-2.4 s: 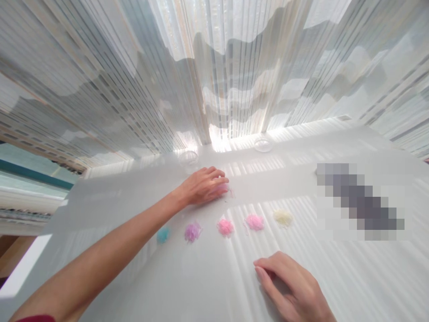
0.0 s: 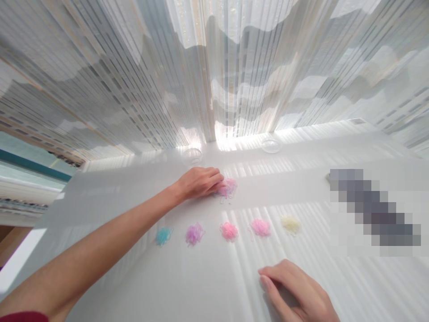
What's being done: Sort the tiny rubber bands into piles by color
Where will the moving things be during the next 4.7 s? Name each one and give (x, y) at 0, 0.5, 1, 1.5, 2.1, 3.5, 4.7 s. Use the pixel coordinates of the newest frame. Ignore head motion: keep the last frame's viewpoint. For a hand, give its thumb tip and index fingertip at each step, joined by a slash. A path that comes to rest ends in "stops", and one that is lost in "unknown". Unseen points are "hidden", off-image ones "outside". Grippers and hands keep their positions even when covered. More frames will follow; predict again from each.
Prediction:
left hand: (225, 185)/(216, 184) (225, 182)/(215, 181) (223, 174)/(210, 177) (223, 176)/(211, 180) (223, 172)/(210, 180) (222, 169)/(207, 179) (220, 273)/(224, 277)

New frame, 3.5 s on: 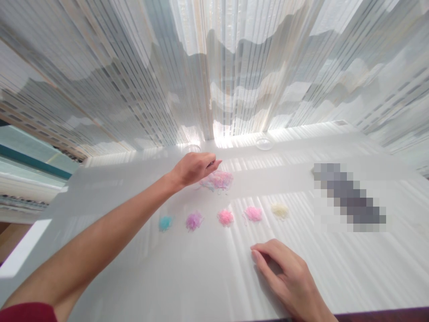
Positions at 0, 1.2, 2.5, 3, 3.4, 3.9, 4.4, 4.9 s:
small clump of mixed-color rubber bands: hidden (223, 265) (211, 267) (209, 265) (209, 265) (209, 265) (215, 266) (220, 266)
left hand: (220, 161)/(206, 171) (218, 250)/(221, 254) (196, 264)/(197, 253) (182, 246)/(192, 242) (186, 259)/(191, 253) (179, 261)/(187, 257) (181, 282)/(188, 272) (200, 266)/(207, 266)
right hand: (258, 253)/(253, 257) (255, 251)/(252, 254) (210, 273)/(206, 256) (217, 262)/(212, 255) (219, 259)/(214, 256) (220, 258)/(215, 260) (211, 272)/(209, 254) (213, 267)/(209, 256)

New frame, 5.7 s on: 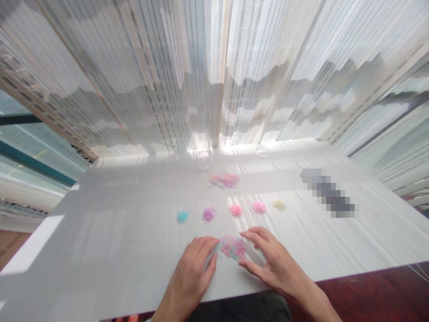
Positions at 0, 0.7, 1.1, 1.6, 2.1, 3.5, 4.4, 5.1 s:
left hand: (213, 253)/(222, 243) (225, 251)/(230, 239) (221, 248)/(226, 244) (219, 247)/(223, 246) (220, 248)/(223, 243) (224, 249)/(229, 248) stops
right hand: (244, 258)/(240, 236) (243, 251)/(237, 239) (245, 245)/(238, 243) (243, 244)/(238, 245) (244, 243)/(240, 244) (236, 248)/(232, 246) (238, 245)/(234, 247) (236, 248)/(232, 245)

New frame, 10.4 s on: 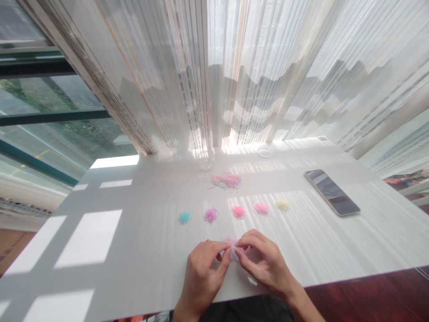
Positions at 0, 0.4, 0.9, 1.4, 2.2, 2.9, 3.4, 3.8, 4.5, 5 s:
tiny yellow rubber band: hidden hidden hidden hidden hidden hidden hidden hidden (245, 243) (289, 210)
right hand: (239, 250)/(236, 249) (238, 249)/(235, 247) (239, 249)/(236, 249) (239, 249)/(235, 248) (239, 249)/(235, 249) (239, 248)/(236, 249) (240, 248)/(238, 248) (241, 247)/(238, 250) (250, 243)/(247, 247) (292, 209)/(291, 212)

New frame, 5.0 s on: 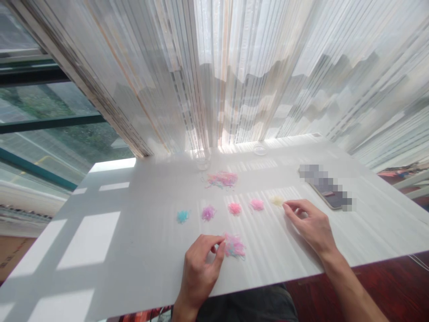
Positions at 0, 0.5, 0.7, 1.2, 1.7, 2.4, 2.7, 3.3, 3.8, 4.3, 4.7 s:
tiny blue rubber band: hidden hidden hidden hidden hidden hidden hidden (226, 242) (180, 223) (175, 216) (177, 215)
left hand: (221, 244)/(225, 242) (222, 244)/(225, 244) (220, 243)/(225, 243) (219, 243)/(222, 238) (222, 243)/(227, 239) (225, 245)/(228, 242) (226, 245)/(229, 242) (223, 243)/(226, 241) (175, 225)/(172, 226) (173, 218)/(169, 218) (174, 217)/(173, 216)
right hand: (285, 204)/(285, 207) (282, 204)/(283, 206) (284, 204)/(284, 206) (244, 241)/(239, 240) (235, 246)/(229, 240) (237, 244)/(233, 244) (238, 243)/(236, 244) (238, 243)/(236, 243) (241, 238)/(237, 243) stops

